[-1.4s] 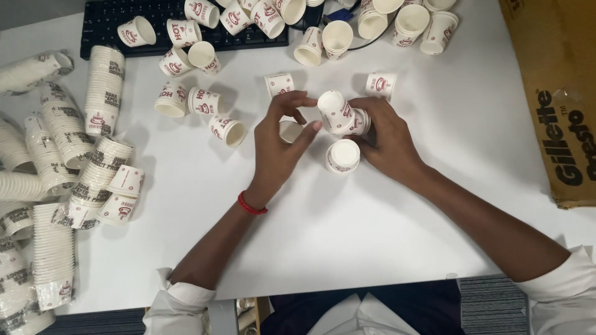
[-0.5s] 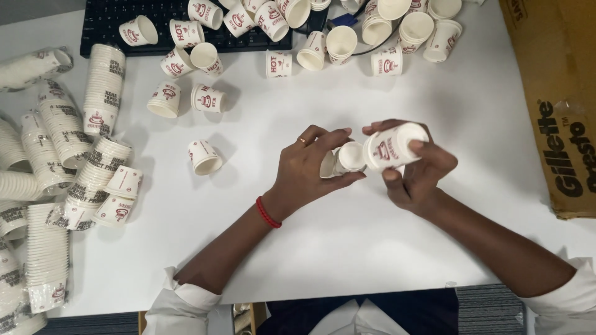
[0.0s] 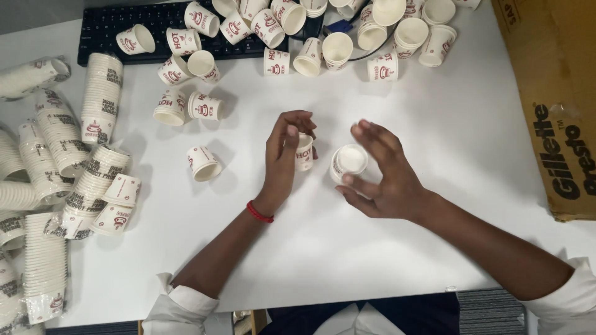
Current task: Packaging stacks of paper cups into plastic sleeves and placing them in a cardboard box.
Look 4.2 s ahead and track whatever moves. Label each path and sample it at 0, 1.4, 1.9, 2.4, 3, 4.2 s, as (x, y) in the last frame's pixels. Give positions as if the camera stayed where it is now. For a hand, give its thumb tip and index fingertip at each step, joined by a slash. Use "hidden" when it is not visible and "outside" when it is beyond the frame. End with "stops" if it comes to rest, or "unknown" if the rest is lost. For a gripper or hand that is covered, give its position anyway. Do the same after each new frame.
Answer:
tall stack of paper cups: (349, 163) (349, 163) (362, 152) (359, 149) (359, 149) (364, 140)
white paper cup: (203, 163) (268, 124) (361, 150) hidden hidden hidden
left hand: (292, 127)/(311, 118) (286, 137)/(287, 125) (383, 159)/(364, 141) (382, 164)/(367, 132) (382, 164)/(366, 131) (381, 163)/(362, 124)
right hand: (337, 185)/(348, 163) (352, 166)/(360, 130) (379, 125)/(378, 93) (361, 52)/(362, 28) (397, 26)/outside (463, 115)/(471, 82)

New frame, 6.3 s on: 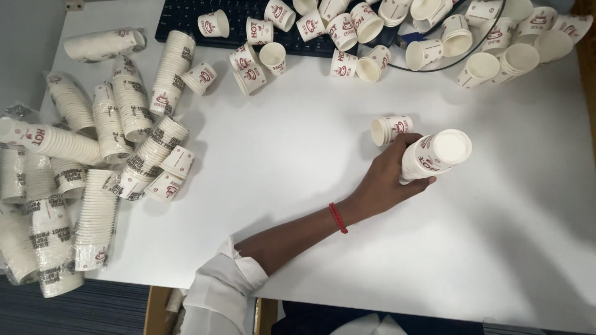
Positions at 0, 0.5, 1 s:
tall stack of paper cups: (434, 155) (430, 153) (420, 150)
left hand: (433, 180)/(424, 144) (430, 181)/(404, 123) (433, 175)/(407, 123)

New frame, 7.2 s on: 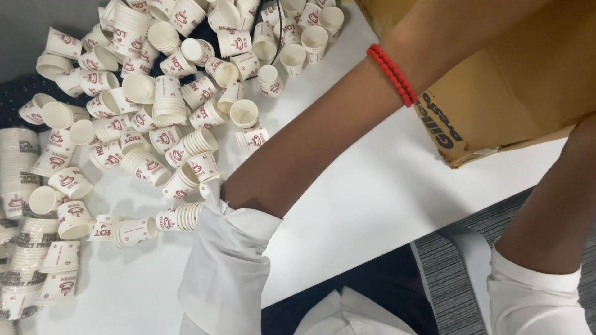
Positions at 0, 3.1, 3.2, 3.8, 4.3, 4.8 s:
Gillette cardboard box: hidden (485, 74) (484, 73) (449, 68) (417, 63) (417, 63)
clear printed plastic sleeve: hidden (357, 105) (354, 100) (417, 73) (75, 97) (224, 173)
clear printed plastic sleeve: hidden (377, 91) (379, 85) (431, 56) (87, 100) (261, 133)

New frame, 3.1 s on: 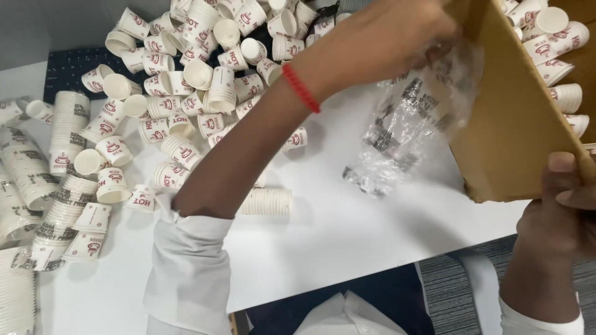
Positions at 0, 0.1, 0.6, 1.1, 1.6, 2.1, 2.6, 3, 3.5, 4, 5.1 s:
tall stack of paper cups: (261, 201) (261, 201) (261, 201) (261, 201) (261, 201) (240, 198) (270, 186) (255, 192) (288, 191) stops
Gillette cardboard box: (521, 107) (520, 106) (487, 99) (455, 92) stops
clear printed plastic sleeve: (414, 116) (412, 111) (475, 94) (141, 80) (284, 162) (282, 134) (282, 134) (282, 134) (336, 145) (325, 260) (325, 290)
clear printed plastic sleeve: (428, 107) (431, 102) (485, 82) (149, 84) (313, 133) (357, 145) stops
left hand: (432, 43)/(436, 39) (442, 49)/(442, 43) (511, 4)/(517, 1) (108, 71)/(102, 65) (325, 152)/(310, 103) (230, 222)/(225, 185) (273, 206)/(242, 158) (275, 212)/(243, 175) (298, 208)/(256, 174) (327, 247)/(328, 234) (340, 255)/(334, 251)
right hand: (558, 173)/(550, 179) (573, 167)/(567, 167) unknown

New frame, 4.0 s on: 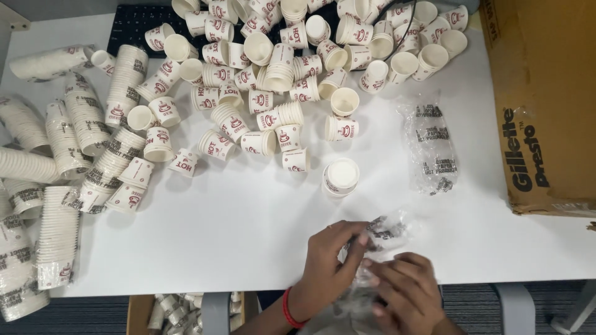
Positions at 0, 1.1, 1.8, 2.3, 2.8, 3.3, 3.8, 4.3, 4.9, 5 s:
tall stack of paper cups: (341, 177) (341, 177) (341, 177) (341, 177) (341, 177) (341, 177) (341, 177) (347, 197) (355, 159) (351, 163)
clear printed plastic sleeve: (377, 251) (369, 280) (390, 279) (396, 283) (422, 295) (390, 287) (426, 202) (344, 186) (353, 152) (350, 159)
left hand: (366, 239)/(368, 227) (375, 250)/(368, 244) (375, 246)/(379, 236) (377, 259)/(380, 247) (381, 271)/(379, 264) (352, 247)/(355, 244) (326, 163)/(329, 158) (319, 196)/(316, 181) (346, 227)/(337, 185) (343, 225)/(335, 188)
right hand: (368, 290)/(374, 277) (397, 246)/(390, 235) (390, 247)/(385, 225) (401, 245)/(392, 236) (402, 253)/(416, 232) (387, 244)/(382, 241) (389, 177)/(372, 166) (363, 209)/(357, 194) (355, 223)/(370, 191) (356, 227)/(377, 199)

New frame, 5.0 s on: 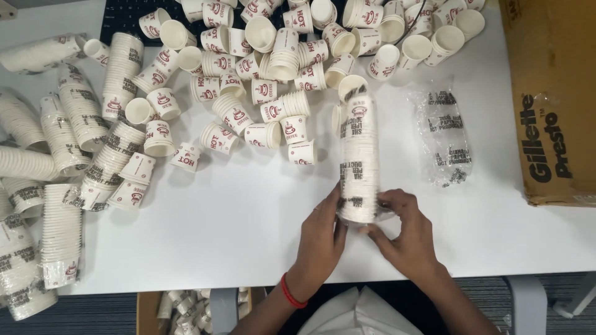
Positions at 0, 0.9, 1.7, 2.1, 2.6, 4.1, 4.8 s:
tall stack of paper cups: (359, 158) (385, 209) (381, 217) (371, 243) (209, 301) hidden hidden
clear printed plastic sleeve: (359, 156) (383, 211) (379, 218) (366, 241) (210, 300) hidden hidden
short stack of paper cups: hidden hidden hidden hidden hidden (344, 154) (331, 161)
left hand: (351, 223)/(342, 185) (393, 241)/(371, 240) (406, 256)/(399, 235) (384, 267)/(390, 274) (216, 314)/(223, 284) (358, 170)/(344, 134) (296, 117)/(281, 89)
right hand: (364, 224)/(386, 195) (427, 222)/(423, 212) (393, 233)/(390, 231) (406, 263)/(430, 251) (334, 229)/(316, 197) (356, 128)/(340, 106) (334, 140)/(308, 120)

